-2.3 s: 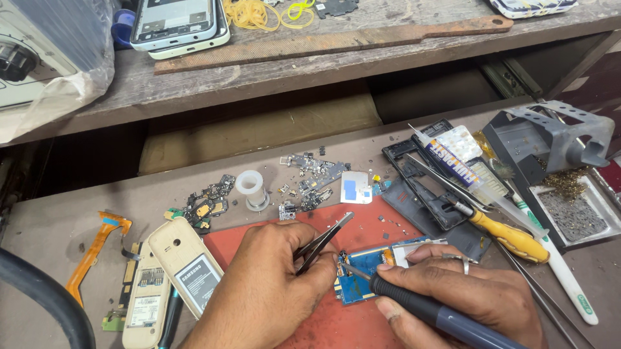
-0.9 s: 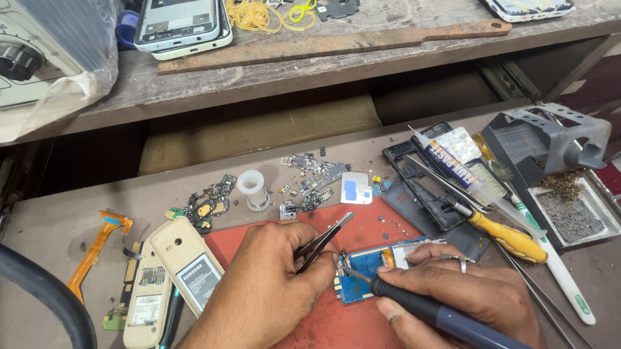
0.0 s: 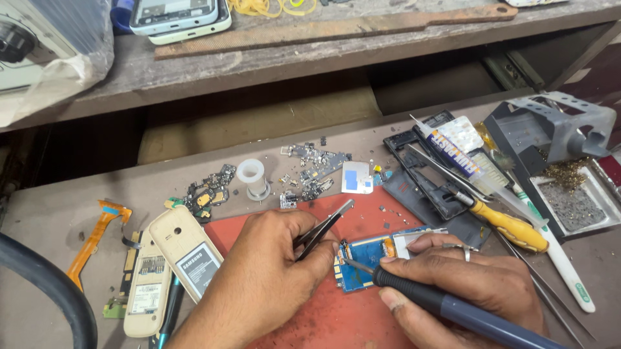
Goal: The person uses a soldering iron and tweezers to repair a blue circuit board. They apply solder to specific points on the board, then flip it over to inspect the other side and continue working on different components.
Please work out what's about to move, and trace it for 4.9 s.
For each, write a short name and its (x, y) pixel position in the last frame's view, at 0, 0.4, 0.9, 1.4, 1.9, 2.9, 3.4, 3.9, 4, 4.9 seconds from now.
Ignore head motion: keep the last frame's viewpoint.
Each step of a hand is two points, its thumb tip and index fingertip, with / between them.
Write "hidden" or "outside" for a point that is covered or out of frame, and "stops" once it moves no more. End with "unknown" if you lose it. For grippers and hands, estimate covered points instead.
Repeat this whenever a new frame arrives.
blue-handled soldering iron: (442, 304) (441, 307) (442, 310) (443, 309) (441, 312) (519, 281) (524, 286) (618, 249) outside outside
metal tweezers: (322, 229) (321, 230) (321, 230) (319, 230) (319, 231) (315, 228) (332, 247) (367, 205) (381, 199) outside
left hand: (331, 246)/(323, 260) (335, 246)/(321, 264) (330, 251)/(325, 258) (327, 252)/(328, 254) (327, 251)/(328, 253) (332, 243)/(314, 274) (352, 300)/(327, 269) (352, 224)/(354, 211) (384, 216)/(364, 223) (608, 106)/(618, 88)
right hand: (393, 293)/(391, 260) (395, 299)/(389, 263) (394, 303)/(389, 268) (396, 302)/(390, 265) (393, 302)/(388, 269) (452, 263)/(446, 233) (456, 258)/(454, 222) (538, 240)/(548, 207) (609, 232)/(587, 187) outside

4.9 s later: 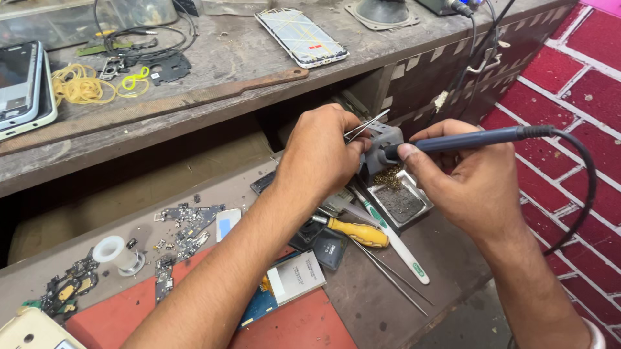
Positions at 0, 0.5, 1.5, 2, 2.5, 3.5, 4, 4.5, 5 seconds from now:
blue-handled soldering iron: (432, 145) (405, 187) stops
metal tweezers: (365, 126) (379, 124) (286, 215) (290, 222) stops
blue phone circuit board with screen: (262, 299) (262, 299) (262, 299) (280, 289) (282, 276) (299, 287) (299, 289) (295, 296) (294, 302)
left hand: (364, 145)/(366, 130) (393, 128)/(381, 121) (262, 216)/(261, 207) (220, 281)/(225, 257) (186, 299)/(205, 280) (219, 307)/(218, 255) (207, 291)/(221, 254) (209, 293)/(222, 259) (214, 297)/(226, 274)
right hand: (404, 150)/(412, 147) (420, 170)/(439, 154) (299, 228)/(308, 210) (262, 315)/(243, 277) (265, 302)/(261, 294) (255, 278)/(249, 236) (266, 277)/(255, 263) (261, 287)/(253, 270) (254, 298)/(243, 283)

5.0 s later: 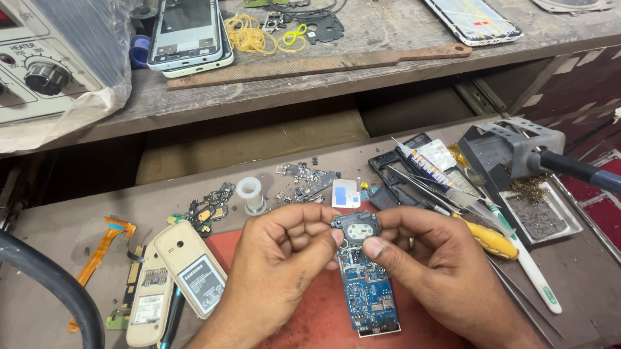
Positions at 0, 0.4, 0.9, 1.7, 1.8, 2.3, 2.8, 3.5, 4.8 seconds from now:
blue phone circuit board with screen: (366, 274) (368, 272) (357, 254) (350, 251) (351, 253) (354, 247) (355, 254) (366, 233) (369, 236)
left hand: (337, 236)/(347, 220) (332, 225)/(346, 213) (325, 223)/(328, 202) (325, 227)/(332, 199) (325, 229)/(335, 202) (326, 229)/(335, 205) (333, 233)/(342, 208) (323, 241)/(338, 188) (340, 252)/(343, 198)
right hand: (372, 248)/(358, 233) (376, 242)/(361, 229) (379, 241)/(362, 223) (382, 244)/(377, 213) (385, 242)/(377, 220) (390, 238)/(389, 215) (381, 258)/(363, 234) (362, 260)/(372, 210) (369, 254)/(374, 200)

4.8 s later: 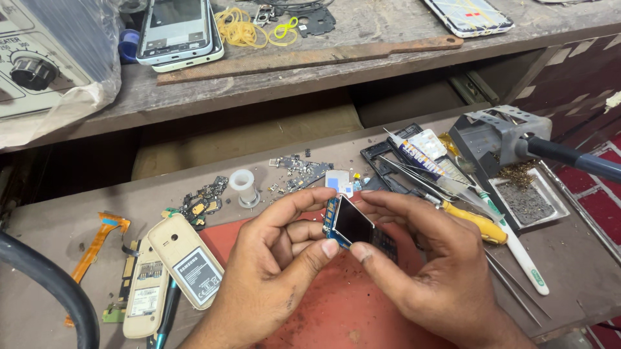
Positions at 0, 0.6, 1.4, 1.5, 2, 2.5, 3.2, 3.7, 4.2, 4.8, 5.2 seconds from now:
blue phone circuit board with screen: (361, 231) (352, 233) (351, 233) (351, 233) (348, 239) (351, 226) (307, 191) (310, 194) (327, 216) (299, 192) (303, 200)
left hand: (333, 247)/(335, 194) (335, 253)/(333, 195) (325, 238)/(320, 205) (324, 238)/(320, 206) (319, 238)/(318, 211) (315, 232)/(313, 212) (276, 205)/(265, 188) (279, 207)/(267, 190) (278, 223)/(284, 204) (264, 200)/(256, 187) (271, 210)/(267, 194)
right hand: (361, 249)/(365, 195) (356, 261)/(351, 227) (366, 249)/(364, 216) (373, 248)/(371, 217) (366, 252)/(367, 241) (373, 238)/(372, 223) (326, 263)/(325, 252) (388, 205)/(391, 201) (401, 210)/(397, 197) (405, 280)/(381, 216) (401, 279)/(387, 208)

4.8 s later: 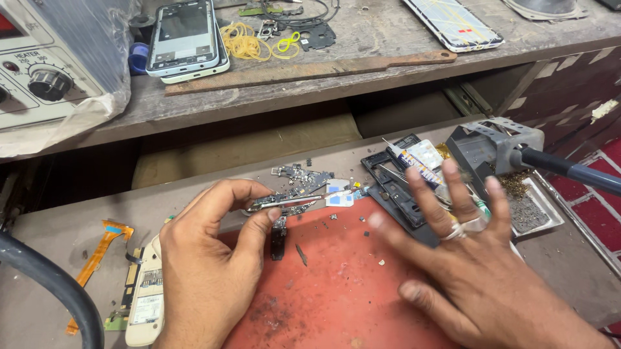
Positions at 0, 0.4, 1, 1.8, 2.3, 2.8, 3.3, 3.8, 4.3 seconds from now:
blue phone circuit board with screen: (301, 201) (304, 208) (350, 266) (348, 271) (341, 272) (341, 274) (331, 273) stops
left hand: (267, 209)/(259, 196) (274, 219)/(270, 203) (295, 241)/(306, 238) (319, 260)/(310, 229) (316, 253)/(312, 226) (319, 257)/(305, 226) (315, 252)/(304, 222) (319, 262)/(313, 225) (326, 270)/(318, 225)
right hand: (405, 288)/(381, 225) (401, 287)/(387, 216) (376, 269)/(367, 254) (378, 276)/(370, 266) (365, 318)/(364, 276) (364, 329)/(363, 275) (354, 336)/(358, 281) (360, 327)/(363, 267) (364, 324)/(364, 271)

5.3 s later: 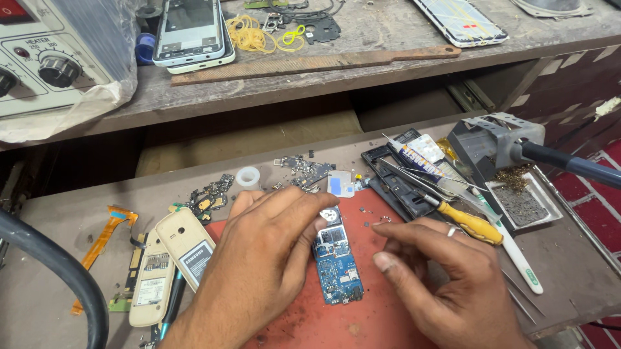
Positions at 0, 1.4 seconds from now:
right hand: (382, 260)/(381, 229) (498, 196)/(510, 193)

